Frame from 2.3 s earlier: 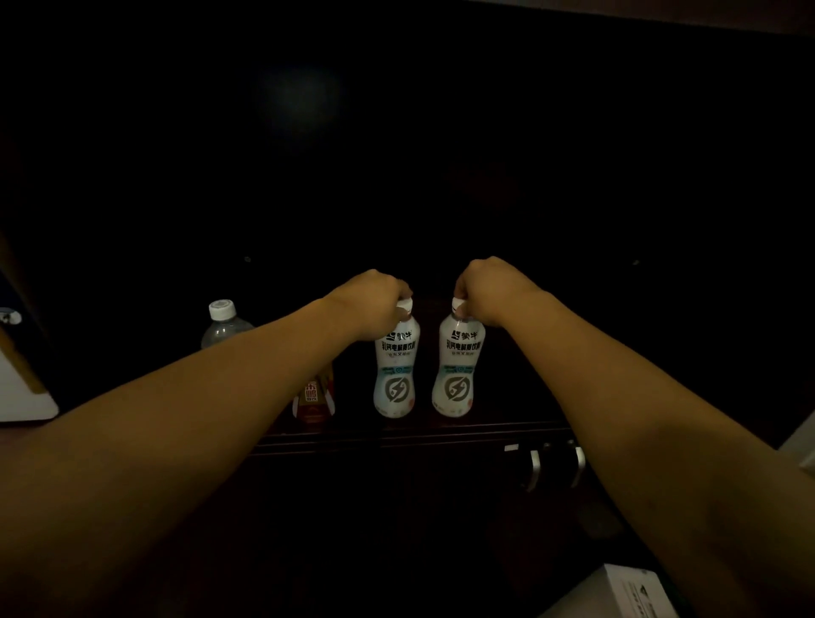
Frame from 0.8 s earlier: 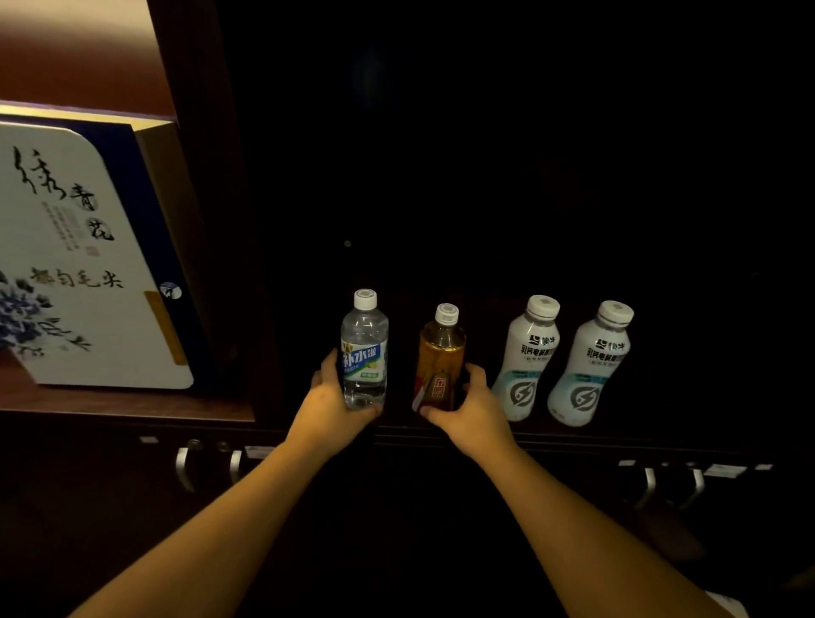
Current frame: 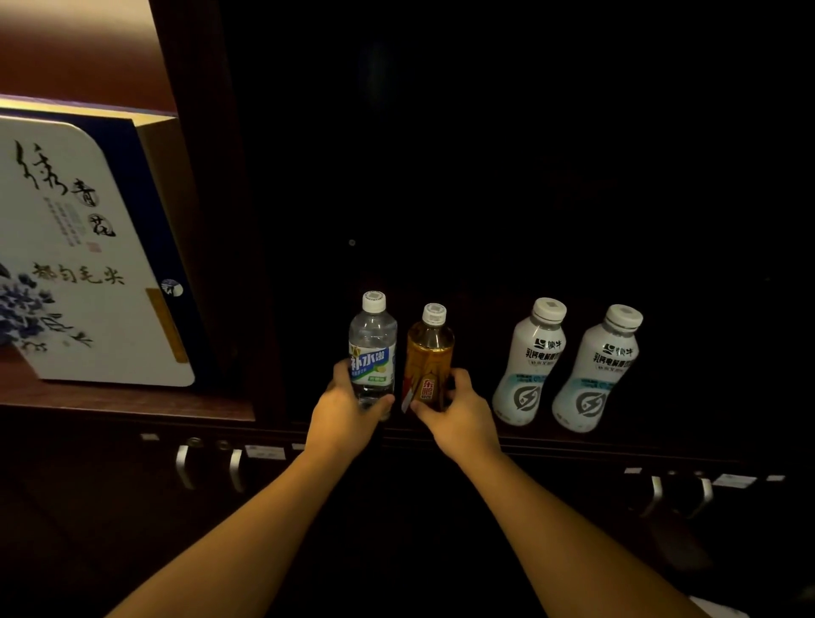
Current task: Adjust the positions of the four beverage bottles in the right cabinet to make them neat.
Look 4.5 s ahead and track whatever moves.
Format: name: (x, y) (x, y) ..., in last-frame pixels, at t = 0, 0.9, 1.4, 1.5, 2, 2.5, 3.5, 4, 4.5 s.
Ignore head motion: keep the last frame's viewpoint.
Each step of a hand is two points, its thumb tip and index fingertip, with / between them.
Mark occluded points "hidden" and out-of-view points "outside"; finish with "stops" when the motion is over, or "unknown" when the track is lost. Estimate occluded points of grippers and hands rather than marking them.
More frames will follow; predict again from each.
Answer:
white drink bottle with teal label: (531, 362) (531, 362) (531, 362) (533, 362) (527, 360) (521, 360) (500, 360) stops
white drink bottle with teal label: (599, 368) (599, 368) (599, 368) (608, 369) (600, 367) (575, 365) (553, 363) (551, 362) (545, 361)
left hand: (390, 398)/(353, 360) (426, 415)/(391, 373) (543, 434)/(508, 378) (549, 429)/(507, 370) (533, 410)/(501, 362) (521, 410)/(497, 365) (423, 412)/(336, 362) (433, 406)/(357, 352) (437, 403)/(366, 352)
right hand: (415, 400)/(439, 374) (459, 418)/(476, 392) (563, 427)/(590, 406) (574, 421)/(610, 400) (576, 408)/(601, 380) (553, 409)/(576, 379) (499, 415)/(559, 367) (483, 412)/(555, 366) (479, 411)/(548, 365)

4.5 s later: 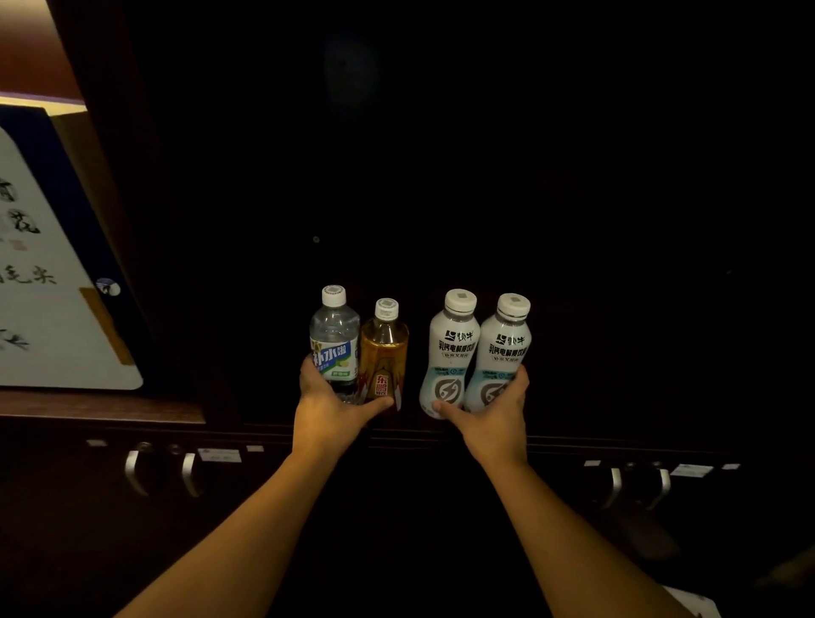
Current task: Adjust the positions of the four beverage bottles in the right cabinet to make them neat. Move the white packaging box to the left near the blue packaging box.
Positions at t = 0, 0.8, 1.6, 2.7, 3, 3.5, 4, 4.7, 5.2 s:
white drink bottle with teal label: (451, 353) (440, 351) (439, 352) (436, 373) stops
white drink bottle with teal label: (500, 356) (488, 354) (489, 355) (486, 375) (486, 375) (486, 375) (486, 375) hidden hidden
white box with blue flowers and calligraphy: (51, 257) (51, 257) (51, 257) (51, 257) (51, 257) (51, 257) (72, 248) (61, 245) (29, 241)
left hand: (391, 400)/(320, 351) (399, 399)/(329, 352) (397, 401)/(328, 352) (175, 436)/(164, 438) (18, 426)/outside (1, 399)/outside (26, 393)/outside outside outside
right hand: (435, 407)/(505, 360) (426, 405)/(499, 359) (428, 405)/(502, 358) (251, 420)/(264, 426) (111, 418)/(126, 411) (96, 390)/(167, 340) (115, 395)/(179, 362) (90, 386)/(148, 364) (56, 382)/(123, 360)

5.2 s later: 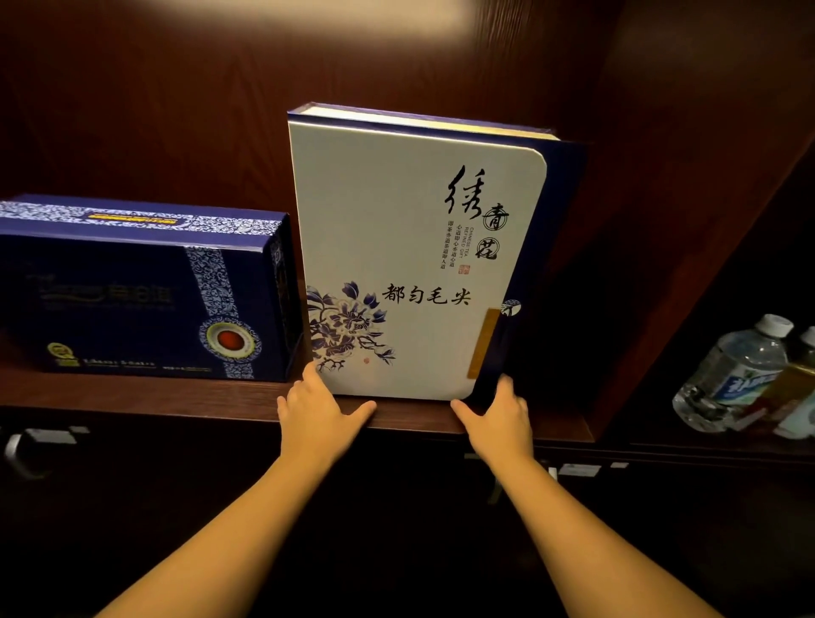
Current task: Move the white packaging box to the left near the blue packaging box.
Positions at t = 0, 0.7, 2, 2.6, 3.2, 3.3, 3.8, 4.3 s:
white box with blue flowers and calligraphy: (420, 261) (404, 270) (403, 270) (383, 267) (382, 270) (381, 269) (377, 267) (350, 281)
left hand: (375, 401)/(309, 362) (334, 317)/(284, 252) (237, 292)/(263, 210) (263, 293)/(281, 219) (277, 281)/(287, 219) (278, 280)/(287, 219) (284, 281)/(277, 228) (327, 344)/(294, 305)
right hand: (453, 399)/(495, 378) (443, 342)/(509, 308) (432, 339)/(495, 309) (422, 339)/(478, 308) (423, 341)/(480, 306) (422, 339)/(482, 306) (424, 337)/(495, 299) (408, 330)/(425, 306)

